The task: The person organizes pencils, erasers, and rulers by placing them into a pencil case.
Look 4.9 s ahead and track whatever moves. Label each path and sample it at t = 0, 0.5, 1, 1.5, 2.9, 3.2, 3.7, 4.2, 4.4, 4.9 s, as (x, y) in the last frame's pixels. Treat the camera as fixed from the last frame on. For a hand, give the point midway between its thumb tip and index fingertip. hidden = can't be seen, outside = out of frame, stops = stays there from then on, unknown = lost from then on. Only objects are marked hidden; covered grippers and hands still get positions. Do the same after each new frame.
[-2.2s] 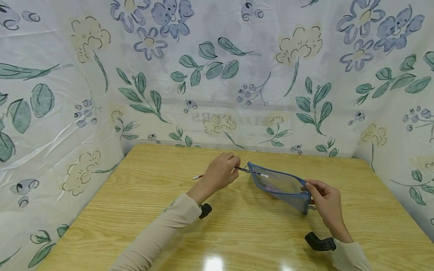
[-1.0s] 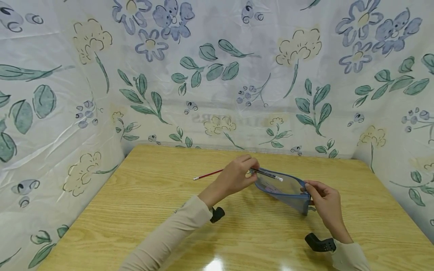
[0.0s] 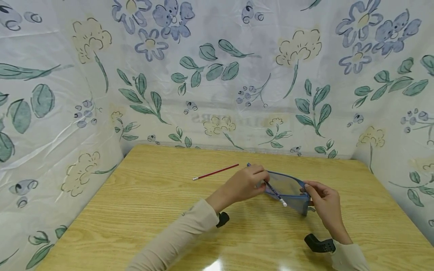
dark blue pencil: (267, 184) (273, 191) (274, 188) (277, 187) (277, 188) (276, 190) (276, 190) (275, 188) (275, 187) (275, 183)
left hand: (255, 183) (259, 186) (259, 185) (261, 182) (260, 181) (259, 181) (258, 181) (256, 179) (255, 178) (249, 175)

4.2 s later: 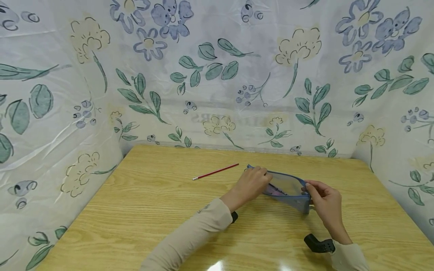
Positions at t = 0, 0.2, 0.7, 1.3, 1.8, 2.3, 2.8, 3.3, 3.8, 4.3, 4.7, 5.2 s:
left hand: (256, 178) (255, 177) (249, 174) (236, 174) (223, 170) (216, 169) (208, 171) (203, 170) (203, 171) (203, 173) (202, 173) (201, 170)

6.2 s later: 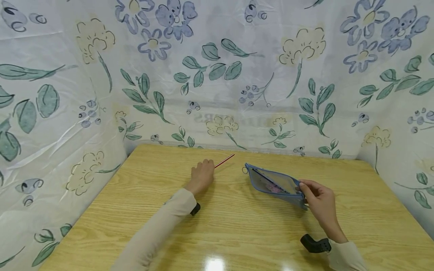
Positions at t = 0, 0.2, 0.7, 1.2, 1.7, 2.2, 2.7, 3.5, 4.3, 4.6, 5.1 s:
blue mesh pencil case: (275, 185) (275, 185) (269, 187) (267, 187) (267, 185) (266, 185) (266, 185) (262, 185) stops
dark blue pencil: (271, 182) (270, 181) (263, 184) (261, 184) stops
red pencil: (216, 166) (215, 167) (213, 165) (211, 165) (212, 164) (216, 165) (220, 168) (234, 171) (238, 174) (239, 176) (245, 183)
left hand: (201, 170) (201, 169) (199, 168) (197, 168) (198, 168) (202, 167) (207, 167) (217, 170) (230, 174) (233, 176) (236, 181)
right hand: (287, 182) (286, 181) (282, 181) (279, 180) (278, 178) (279, 178) (278, 178) (271, 177) stops

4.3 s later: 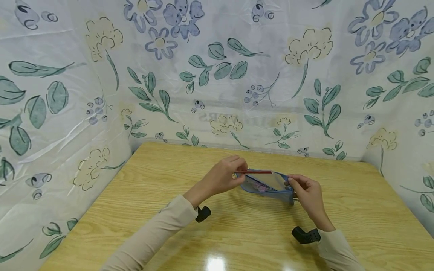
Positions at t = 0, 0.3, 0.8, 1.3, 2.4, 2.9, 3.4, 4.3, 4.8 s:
red pencil: (245, 172) (247, 175) (253, 181) (258, 182) (265, 183) (265, 184) (265, 184) (266, 188) (266, 189)
left hand: (234, 173) (237, 175) (239, 180) (243, 181) (248, 179) (246, 180) (246, 180) (249, 186) (250, 186)

